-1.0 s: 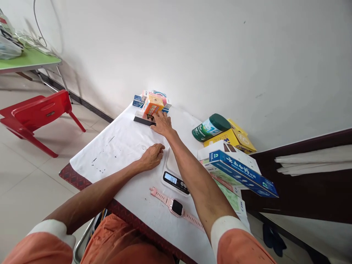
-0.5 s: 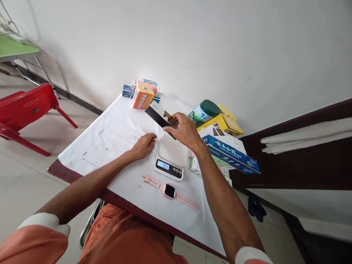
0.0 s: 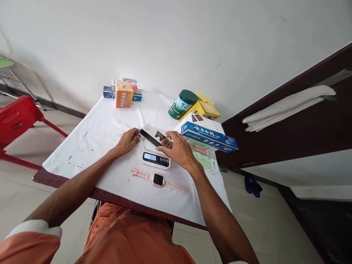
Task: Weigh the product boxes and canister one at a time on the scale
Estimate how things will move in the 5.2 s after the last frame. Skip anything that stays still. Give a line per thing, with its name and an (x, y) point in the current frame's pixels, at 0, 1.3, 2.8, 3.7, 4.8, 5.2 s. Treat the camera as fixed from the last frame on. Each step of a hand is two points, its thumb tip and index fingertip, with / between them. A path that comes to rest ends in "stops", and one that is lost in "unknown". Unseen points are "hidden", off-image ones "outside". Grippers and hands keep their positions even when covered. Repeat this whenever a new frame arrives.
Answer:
silver and black toothpaste box: (156, 137) (181, 133) (225, 143) (208, 148) (184, 146) (184, 146)
orange and yellow soap pack: (124, 95) (124, 95) (124, 95) (124, 95) (121, 97) (141, 106)
left hand: (137, 137)/(141, 135) (142, 135)/(141, 132) (145, 134)/(142, 131) (141, 138)/(142, 134) (139, 139)/(144, 136) (138, 139)/(143, 136)
right hand: (159, 144)/(165, 135) (183, 145)/(186, 134) (220, 150)/(228, 140) (210, 148)/(207, 145) (125, 105)/(123, 91) (144, 114)/(148, 102)

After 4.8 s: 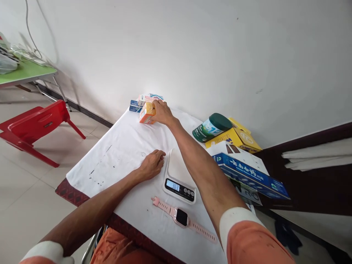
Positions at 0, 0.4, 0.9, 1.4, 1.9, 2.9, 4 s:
orange and yellow soap pack: (147, 113) (174, 130) (193, 164) (196, 166) (196, 166) (198, 139) (205, 136)
pink and white toothpaste box: (147, 100) (147, 100) (147, 100) (147, 100) (147, 100) (147, 100) (152, 105)
right hand: (150, 121)/(150, 107) (173, 138)/(181, 126) (191, 169)/(200, 160) (245, 164)/(247, 151) (199, 175)/(212, 154) (195, 138)/(201, 133) (153, 114)/(153, 104)

